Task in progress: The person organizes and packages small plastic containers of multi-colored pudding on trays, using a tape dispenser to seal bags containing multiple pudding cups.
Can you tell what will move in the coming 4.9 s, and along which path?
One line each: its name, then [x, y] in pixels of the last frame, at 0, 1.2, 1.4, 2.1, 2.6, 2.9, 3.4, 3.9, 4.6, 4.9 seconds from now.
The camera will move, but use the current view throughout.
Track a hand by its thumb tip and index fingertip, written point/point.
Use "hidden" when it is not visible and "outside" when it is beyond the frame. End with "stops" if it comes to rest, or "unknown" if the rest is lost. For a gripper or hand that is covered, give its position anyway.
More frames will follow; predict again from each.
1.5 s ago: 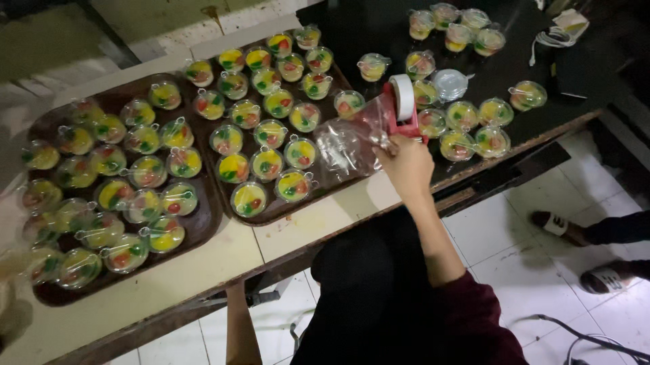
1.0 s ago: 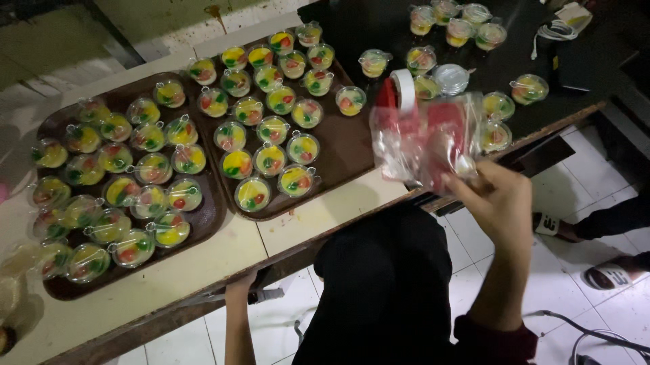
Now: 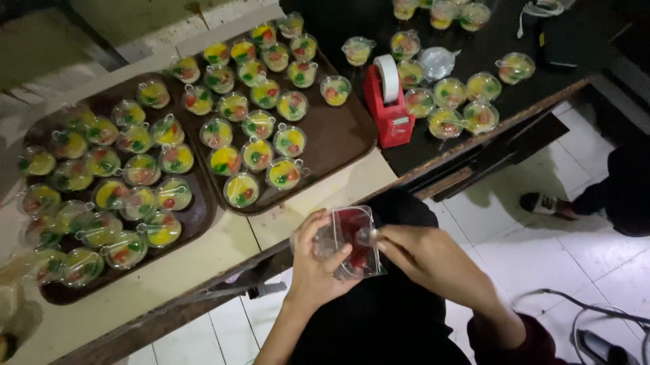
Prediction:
clear plastic bag of small spoons: [345, 243] [472, 96] [536, 13] [498, 28] stops
lidded pudding cup: [480, 117] [480, 117] [480, 117] [480, 110] [480, 105] [497, 112] [306, 144] [291, 150] [301, 134] [301, 134]
left hand: [369, 271]/[351, 251] [384, 293]/[386, 258] [378, 261]/[390, 247] [394, 281]/[392, 248] [388, 285]/[382, 247] [285, 206]/[272, 187] [294, 193]/[281, 167] [292, 196]/[275, 167] [330, 151]/[314, 129] [328, 154]/[312, 131]
right hand: [378, 254]/[376, 255] [467, 126]/[475, 106] [521, 38]/[529, 20] [462, 96]/[480, 76] [490, 107]/[489, 99] [517, 115]/[514, 107] [309, 154]/[303, 143] [296, 173]/[294, 148] [409, 88]/[414, 56] [420, 143]/[431, 110]

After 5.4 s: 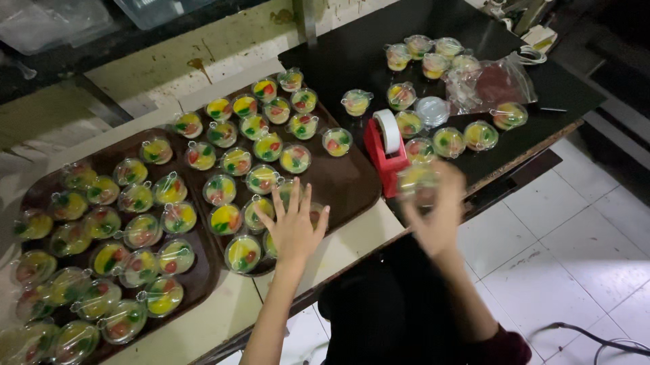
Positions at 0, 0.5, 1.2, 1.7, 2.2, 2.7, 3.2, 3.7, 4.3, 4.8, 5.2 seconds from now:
lidded pudding cup: [417, 185] [340, 200] stops
lidded pudding cup: [337, 141] [337, 141] [335, 163] [326, 170] [317, 176] stops
lidded pudding cup: [296, 158] [296, 158] [296, 158] [301, 149] [364, 178] stops
lidded pudding cup: [419, 151] [419, 151] [419, 151] [419, 151] [419, 151] [421, 149] [438, 133] [337, 158] stops
lidded pudding cup: [268, 147] [268, 147] [268, 147] [268, 147] [268, 147] [268, 147] [268, 147] [268, 147] [265, 145] [288, 148] [306, 151]
lidded pudding cup: [237, 161] [237, 161] [237, 161] [237, 161] [237, 161] [237, 161] [237, 161] [237, 161] [236, 160] [246, 175] [279, 167]
left hand: [328, 214]/[309, 193] [322, 217]/[310, 186] [338, 210]/[311, 176] [339, 208]/[325, 183] [337, 211]/[325, 182] [377, 212]/[361, 180] [378, 223]/[362, 188] [306, 213]/[288, 194] [233, 188]/[235, 160] [243, 195]/[245, 179] [262, 178]/[257, 167]
right hand: [401, 201]/[430, 167] [338, 232]/[329, 188] [319, 181]/[322, 169] [304, 164]/[299, 161] [356, 187]/[361, 185] [416, 177]/[410, 151] [429, 155]/[428, 121] [333, 184]/[321, 156] [234, 199]/[228, 159] [257, 183]/[280, 156] [295, 130]/[285, 118]

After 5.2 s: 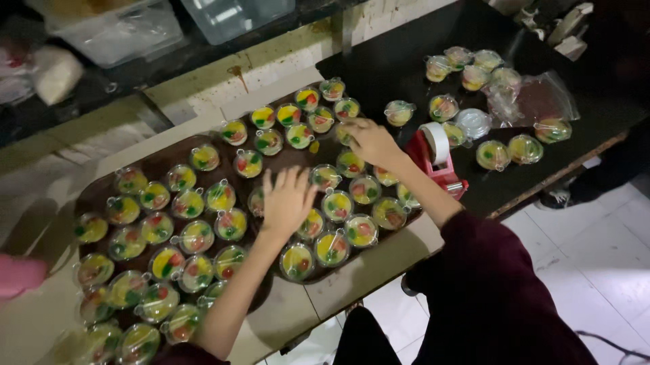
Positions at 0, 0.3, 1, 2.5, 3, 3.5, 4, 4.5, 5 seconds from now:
lidded pudding cup: [248, 162] [248, 162] [248, 162] [251, 174] stops
lidded pudding cup: [268, 141] [268, 141] [268, 138] [277, 160] stops
lidded pudding cup: [321, 120] [321, 120] [321, 120] [330, 138] hidden hidden hidden hidden hidden
lidded pudding cup: [346, 108] [346, 108] [346, 108] [356, 124] stops
left hand: [318, 191]/[309, 178] [351, 197]/[350, 171] [318, 148]/[306, 130] [313, 179]/[308, 160] [314, 181]/[305, 160] [311, 178]/[301, 164] [152, 309]/[132, 304] [129, 326]/[93, 327] [143, 342]/[101, 350]
right hand: [347, 143]/[337, 131] [358, 153]/[344, 143] [337, 133]/[334, 116] [328, 145]/[328, 143] [256, 148]/[240, 132] [239, 162]/[232, 147] [223, 259]/[196, 251] [239, 330]/[207, 317] [246, 341]/[217, 319]

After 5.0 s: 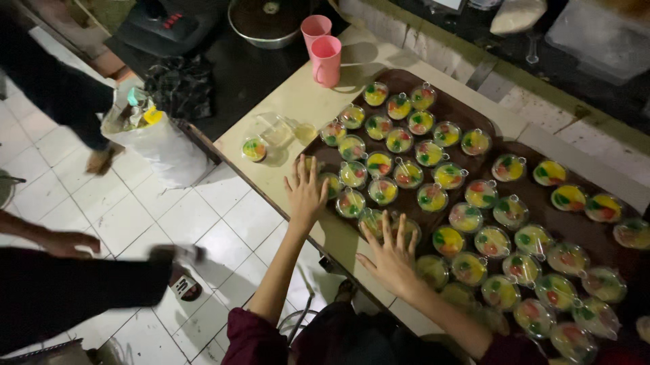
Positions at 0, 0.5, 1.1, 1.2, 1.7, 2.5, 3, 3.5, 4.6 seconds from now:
left hand: [330, 186]/[316, 163] [328, 186]/[315, 164] [349, 148]/[354, 128] [353, 151]/[356, 131] [344, 163]/[347, 153] [351, 177]/[343, 162] [363, 180]/[365, 161] [406, 211]/[414, 180] [391, 183]/[383, 151]
right hand: [359, 260]/[363, 229] [362, 258]/[372, 227] [344, 203]/[347, 183] [343, 204]/[349, 188] [347, 206]/[351, 188] [356, 207]/[361, 192] [403, 199]/[401, 178] [425, 217]/[423, 204] [421, 194]/[426, 179]

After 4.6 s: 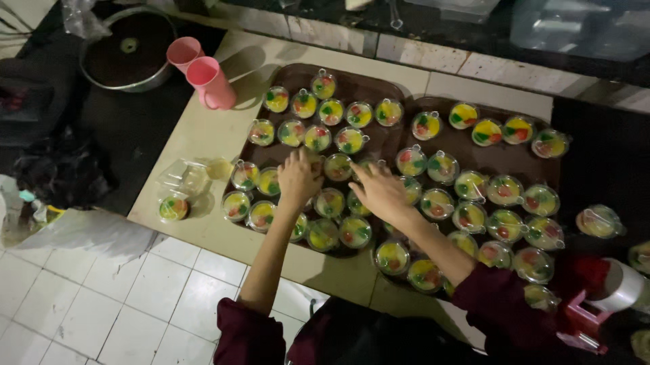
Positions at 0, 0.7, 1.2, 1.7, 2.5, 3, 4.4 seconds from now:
lidded pudding cup: [426, 125] [426, 125] [426, 125] [426, 130] [427, 139] stops
lidded pudding cup: [549, 143] [549, 143] [549, 143] [546, 144] [469, 145] [459, 151] [459, 151]
lidded pudding cup: [308, 162] [420, 130] [531, 163] stops
lidded pudding cup: [291, 133] [291, 133] [291, 133] [291, 133] [291, 133] [291, 131] [291, 159]
lidded pudding cup: [317, 138] [317, 138] [317, 138] [317, 138] [317, 138] [319, 137] [315, 166]
left hand: [324, 185]/[304, 156] [434, 161]/[432, 113] [532, 182]/[544, 147] [509, 142]/[484, 120] [436, 163]/[443, 129] [328, 138]/[329, 132] [293, 187]/[294, 163]
right hand: [352, 191]/[352, 172] [496, 221]/[491, 193] [627, 266]/[624, 239] [560, 166]/[547, 132] [465, 160]/[475, 116] [404, 162]/[398, 140] [297, 175]/[300, 161]

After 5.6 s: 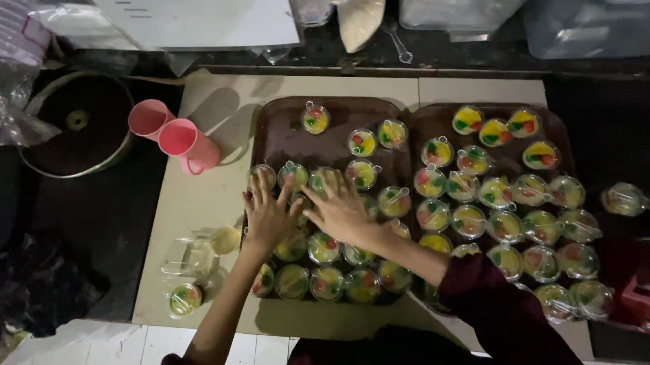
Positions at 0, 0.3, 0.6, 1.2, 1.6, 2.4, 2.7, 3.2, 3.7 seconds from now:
lidded pudding cup: [438, 152] [438, 152] [438, 152] [438, 152] [438, 152] [438, 152] [438, 152] [444, 146] [322, 135]
lidded pudding cup: [473, 160] [473, 160] [473, 160] [473, 160] [473, 160] [471, 161] [470, 161] [474, 160] [379, 132]
lidded pudding cup: [391, 134] [391, 134] [395, 136] [389, 171] [397, 169] [397, 169] hidden hidden hidden
lidded pudding cup: [315, 119] [315, 119] [315, 119] [315, 119] [309, 119] [269, 151] [273, 150] [273, 150] hidden
left hand: [302, 208]/[293, 181] [330, 198]/[322, 168] [377, 190]/[363, 164] [380, 200]/[371, 167] [336, 143]/[332, 121] [301, 182]/[294, 158] [422, 168]/[425, 136] [455, 165]/[458, 147] [342, 156]/[339, 129]
right hand: [305, 217]/[302, 193] [349, 214]/[352, 195] [386, 155]/[381, 143] [394, 196]/[386, 177] [349, 163]/[348, 146] [454, 165]/[441, 142] [469, 174]/[468, 143] [473, 170]/[482, 143] [378, 151]/[374, 115]

